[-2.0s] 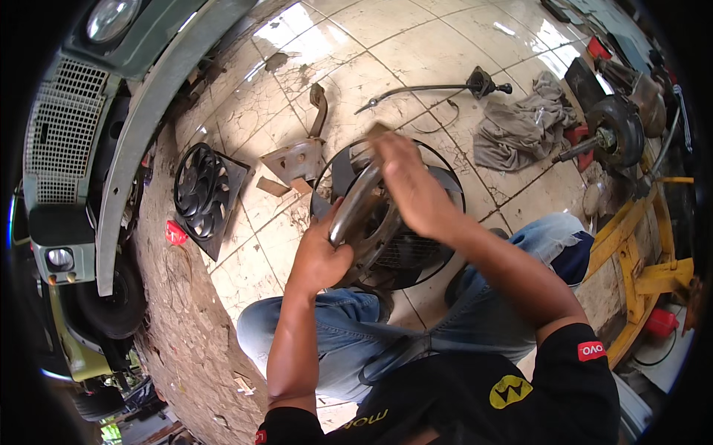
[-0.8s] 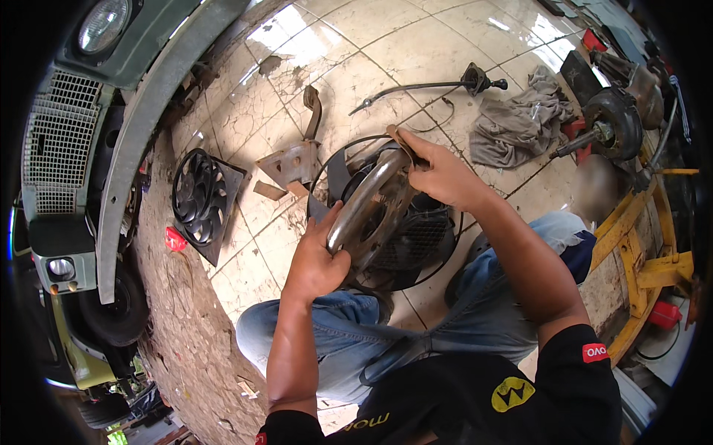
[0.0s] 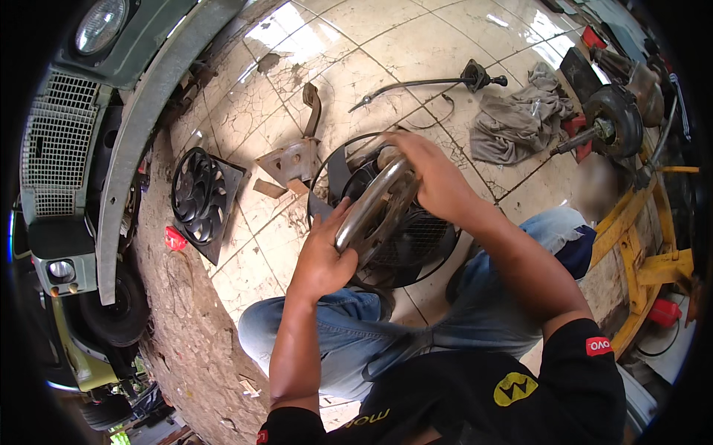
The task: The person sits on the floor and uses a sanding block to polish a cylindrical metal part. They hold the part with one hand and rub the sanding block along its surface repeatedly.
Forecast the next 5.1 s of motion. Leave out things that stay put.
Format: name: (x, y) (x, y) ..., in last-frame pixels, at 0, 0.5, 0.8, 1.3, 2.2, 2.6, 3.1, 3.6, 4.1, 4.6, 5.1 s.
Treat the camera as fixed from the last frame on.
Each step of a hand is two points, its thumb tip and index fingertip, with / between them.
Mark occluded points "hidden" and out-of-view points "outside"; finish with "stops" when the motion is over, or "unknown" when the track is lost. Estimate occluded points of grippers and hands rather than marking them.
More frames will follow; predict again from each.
round metal ring plate: (377, 207) (372, 223) (371, 220) (380, 198) (367, 209) (368, 217) (377, 201) (377, 212) (379, 208) (376, 206) (382, 202)
brown sandpaper piece: (390, 149) (361, 170) (363, 161) (424, 148) (365, 141) (359, 165) (393, 126) (364, 154) (395, 130) (379, 138) (402, 129)
left hand: (347, 254)/(360, 207) (353, 252)/(368, 205) (353, 249)/(361, 198) (355, 245)/(342, 204) (354, 231)/(356, 208) (357, 236)/(361, 208) (358, 236)/(357, 206) (363, 241)/(365, 204) (366, 241)/(368, 202) (360, 239)/(359, 204) (362, 237)/(361, 204)
right hand: (411, 176)/(389, 139) (400, 214)/(367, 181) (398, 204)/(366, 175) (422, 169)/(417, 143) (399, 197)/(355, 164) (398, 202)/(349, 182) (408, 174)/(379, 138) (394, 186)/(366, 165) (409, 181)/(376, 153) (396, 182)/(368, 154) (404, 163)/(388, 142)

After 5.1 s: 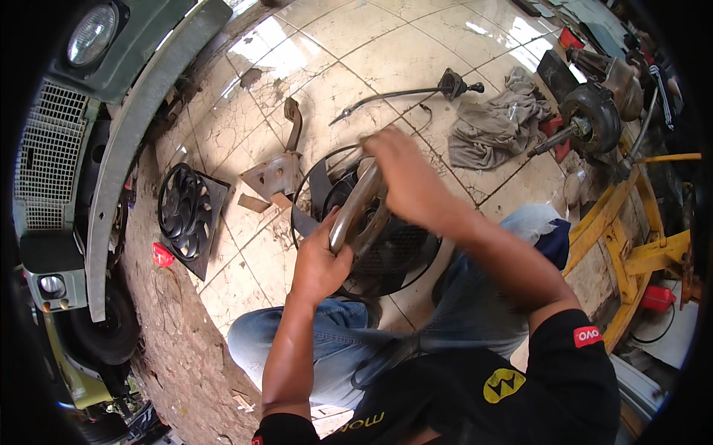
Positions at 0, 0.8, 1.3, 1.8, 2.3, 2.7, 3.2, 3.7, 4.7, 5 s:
round metal ring plate: (361, 211) (358, 216) (356, 216) (365, 202) (359, 212) (371, 205) (357, 230) (363, 216) (357, 229) (355, 225)
brown sandpaper piece: (377, 139) (357, 154) (357, 154) (381, 146) (356, 154) (381, 145) (352, 180) (367, 142) (346, 181) (352, 171)
left hand: (343, 246)/(341, 214) (344, 250)/(345, 216) (344, 245)/(349, 205) (347, 244)/(345, 205) (348, 246)/(347, 203) (355, 247)/(357, 201) (348, 264)/(348, 220) (347, 258)/(350, 215) (353, 258)/(351, 216) (351, 262)/(350, 222)
right hand: (380, 172)/(363, 153) (391, 194)/(353, 167) (391, 201)/(352, 172) (403, 180)/(369, 141) (396, 199)/(357, 165) (402, 182)/(367, 152) (392, 209)/(350, 185) (388, 190)/(356, 155) (382, 227)/(339, 206) (385, 220)/(339, 194)

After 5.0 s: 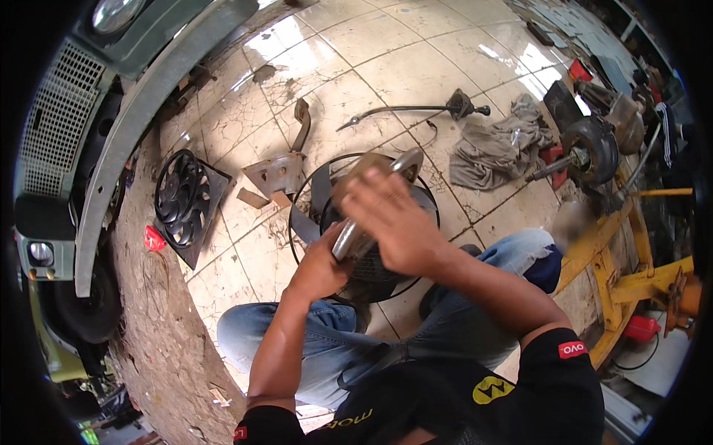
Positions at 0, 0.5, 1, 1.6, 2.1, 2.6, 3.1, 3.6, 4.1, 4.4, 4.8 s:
round metal ring plate: (356, 231) (366, 219) (357, 234) (357, 230) (373, 215) (363, 238) (365, 216) (362, 213) (380, 190) (369, 213) (358, 231)
brown sandpaper piece: (361, 178) (388, 147) (355, 188) (351, 180) (396, 148) (358, 193) (387, 148) (379, 147) (348, 201) (399, 150) (363, 200)
right hand: (387, 229)/(347, 199) (397, 197)/(376, 156) (386, 234)/(351, 202) (383, 232)/(345, 204) (412, 197)/(384, 155) (382, 241)/(352, 212) (389, 209)/(375, 164) (400, 187)/(375, 149) (378, 234)/(347, 206) (407, 185)/(395, 145) (394, 212)/(373, 174)

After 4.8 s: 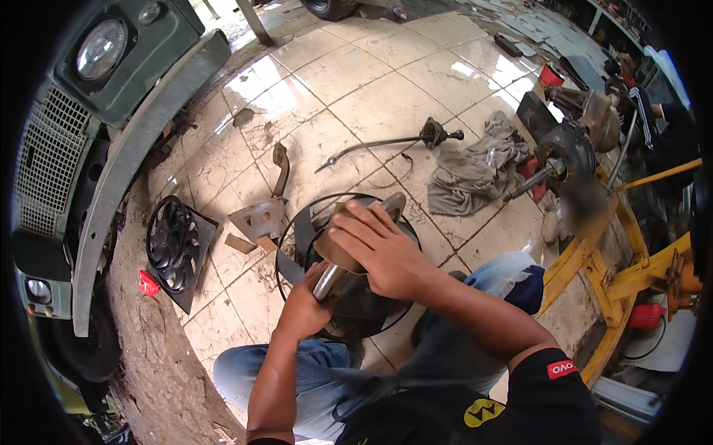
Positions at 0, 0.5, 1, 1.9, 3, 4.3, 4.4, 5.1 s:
round metal ring plate: (339, 271) (346, 255) (333, 265) (339, 262) (341, 280) (358, 254) (350, 272) (339, 279)
brown sandpaper piece: (339, 243) (358, 201) (328, 218) (330, 206) (333, 227) (341, 229) (362, 204) (329, 221)
left hand: (329, 302)/(333, 265) (327, 295)/(335, 258) (320, 289)/(321, 253) (329, 291)/(325, 260) (336, 310)/(338, 264) (333, 310)/(335, 264) stops
right hand: (370, 251)/(345, 218) (371, 237)/(356, 197) (369, 252)/(334, 212) (363, 240)/(331, 212) (368, 256)/(328, 231) (354, 279)/(323, 271) (363, 252)/(336, 237) (362, 256)/(325, 239)

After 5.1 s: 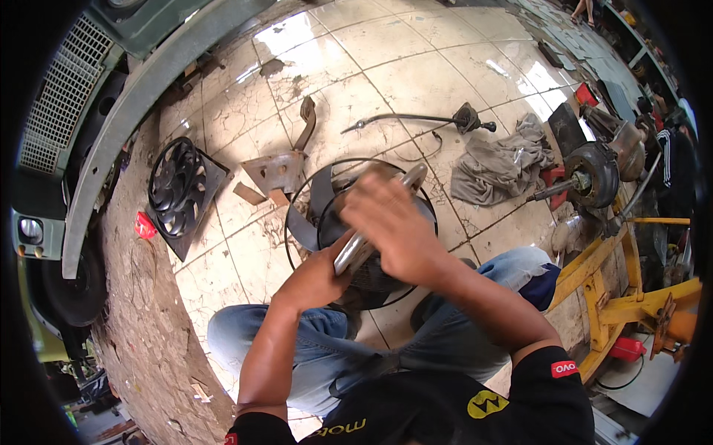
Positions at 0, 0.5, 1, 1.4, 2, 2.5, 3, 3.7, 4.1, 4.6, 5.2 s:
round metal ring plate: (361, 245) (373, 221) (357, 240) (368, 229) (359, 235) (369, 228) (376, 236) (372, 217) (361, 232) (374, 219) (360, 232)
brown sandpaper piece: (365, 181) (405, 157) (369, 183) (391, 161) (367, 178) (395, 159) (379, 185) (408, 156) (378, 171) (407, 159) (366, 178)
left hand: (348, 274)/(357, 225) (352, 272)/(356, 227) (348, 275)/(355, 228) (349, 276)/(357, 227) (353, 273)/(355, 233) (353, 273)/(359, 222) (356, 276)/(367, 225) (351, 268)/(354, 231) (351, 270)/(353, 235) (356, 270)/(355, 232) (349, 270)/(347, 245)
right hand: (392, 224)/(359, 199) (408, 203)/(383, 162) (396, 228)/(361, 194) (405, 217)/(377, 180) (408, 225)/(372, 185) (407, 214)/(387, 172) (406, 221)/(379, 187) (408, 214)/(390, 166) (402, 221)/(381, 177) (411, 202)/(398, 157) (398, 221)/(375, 182)

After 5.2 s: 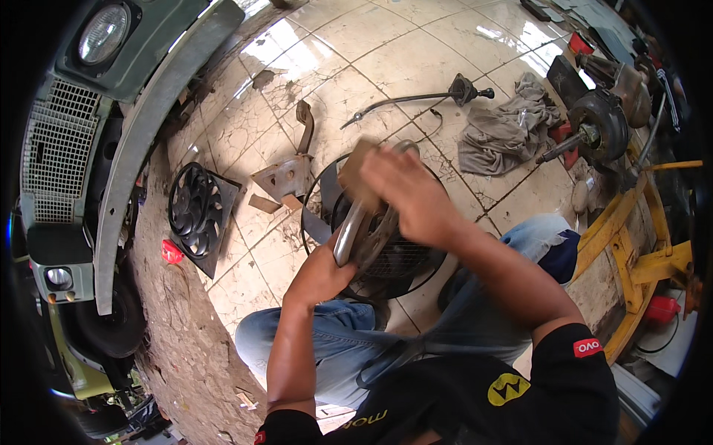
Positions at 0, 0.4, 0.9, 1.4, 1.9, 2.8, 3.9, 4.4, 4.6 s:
round metal ring plate: (365, 222) (378, 215) (368, 231) (374, 217) (385, 196) (366, 221) (369, 225) (368, 227) (377, 212)
brown sandpaper piece: (359, 169) (396, 148) (365, 177) (392, 151) (339, 210) (379, 155) (368, 162) (368, 166) (397, 140)
left hand: (359, 261)/(355, 237) (362, 263)/(359, 227) (365, 263)/(360, 236) (359, 261)/(359, 216) (356, 261)/(358, 227) (363, 255)/(360, 228) (365, 256)/(361, 224) (362, 258)/(363, 211) (360, 257)/(361, 208)
right hand: (399, 206)/(367, 172) (417, 183)/(389, 144) (410, 200)/(378, 160) (405, 190)/(384, 149) (393, 228)/(354, 196) (396, 212)/(371, 174) (389, 222)/(358, 195) (401, 221)/(364, 186) (401, 202)/(373, 161)

